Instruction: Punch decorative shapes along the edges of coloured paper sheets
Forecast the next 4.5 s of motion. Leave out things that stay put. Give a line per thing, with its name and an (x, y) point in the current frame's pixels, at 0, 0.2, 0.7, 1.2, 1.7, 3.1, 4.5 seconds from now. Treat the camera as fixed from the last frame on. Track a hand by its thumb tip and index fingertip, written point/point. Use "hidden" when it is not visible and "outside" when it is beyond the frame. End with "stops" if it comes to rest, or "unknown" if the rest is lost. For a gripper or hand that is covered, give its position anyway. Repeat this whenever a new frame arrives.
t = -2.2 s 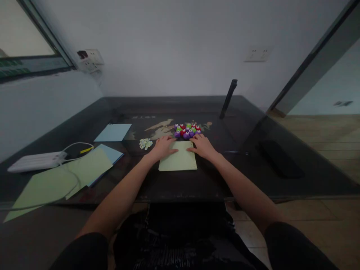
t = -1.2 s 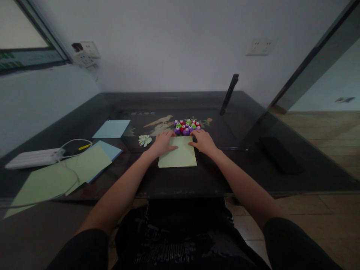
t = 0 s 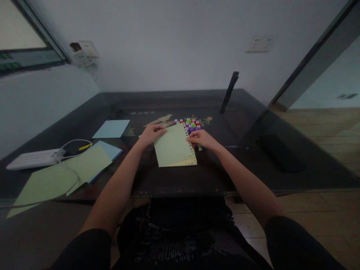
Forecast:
light green perforated paper sheet: (173, 145) (172, 144) (178, 131) (177, 124) (163, 113) (166, 114) (169, 115)
right hand: (186, 140)/(189, 142) (186, 143)/(189, 144) (191, 133)/(194, 134) (195, 125)/(195, 128) (204, 121)/(202, 126) (201, 130)/(200, 131) (190, 131)/(190, 126)

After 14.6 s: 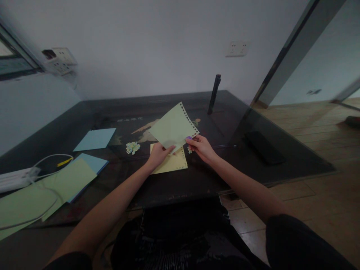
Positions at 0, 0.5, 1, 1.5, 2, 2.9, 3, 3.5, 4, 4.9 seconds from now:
light green perforated paper sheet: (174, 127) (174, 127) (175, 127) (177, 129) (177, 129) (172, 126) (172, 126) (172, 126) (172, 126) (162, 123)
small purple craft punch: (189, 139) (189, 139) (189, 139) (191, 139) (192, 139) (191, 141) (192, 141) (191, 139) (193, 139) (198, 138)
left hand: (175, 147)/(175, 148) (174, 147)/(174, 148) (175, 147)/(174, 150) (177, 148)/(178, 148) (178, 148)/(178, 151) (174, 144)/(174, 146) (174, 144)/(174, 146) (174, 144)/(174, 147) (174, 144)/(175, 147) (170, 140)/(170, 141)
right hand: (185, 140)/(189, 140) (186, 140)/(189, 140) (186, 140)/(190, 140) (188, 140)/(192, 139) (189, 139)/(192, 140) (192, 138)/(190, 143) (192, 136)/(190, 143) (189, 140)/(189, 140) (190, 140)/(190, 139) (194, 140)/(195, 136)

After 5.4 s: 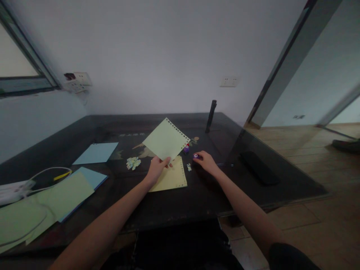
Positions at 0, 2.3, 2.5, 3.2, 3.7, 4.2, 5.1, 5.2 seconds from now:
light green perforated paper sheet: (166, 140) (164, 141) (164, 141) (170, 142) (180, 148) (183, 152) stops
small purple craft punch: (197, 157) hidden hidden (196, 141) stops
left hand: (171, 158)/(171, 160) (168, 156)/(168, 159) (168, 156)/(168, 159) (170, 158)/(170, 161) (175, 163)/(174, 166) (177, 167)/(177, 165) stops
right hand: (194, 159)/(193, 156) (187, 139)/(186, 136) (196, 142)/(193, 136) (197, 143)/(196, 137) (196, 149)/(194, 151) (195, 152)/(197, 152) (199, 151)/(199, 148) (199, 151)/(199, 148)

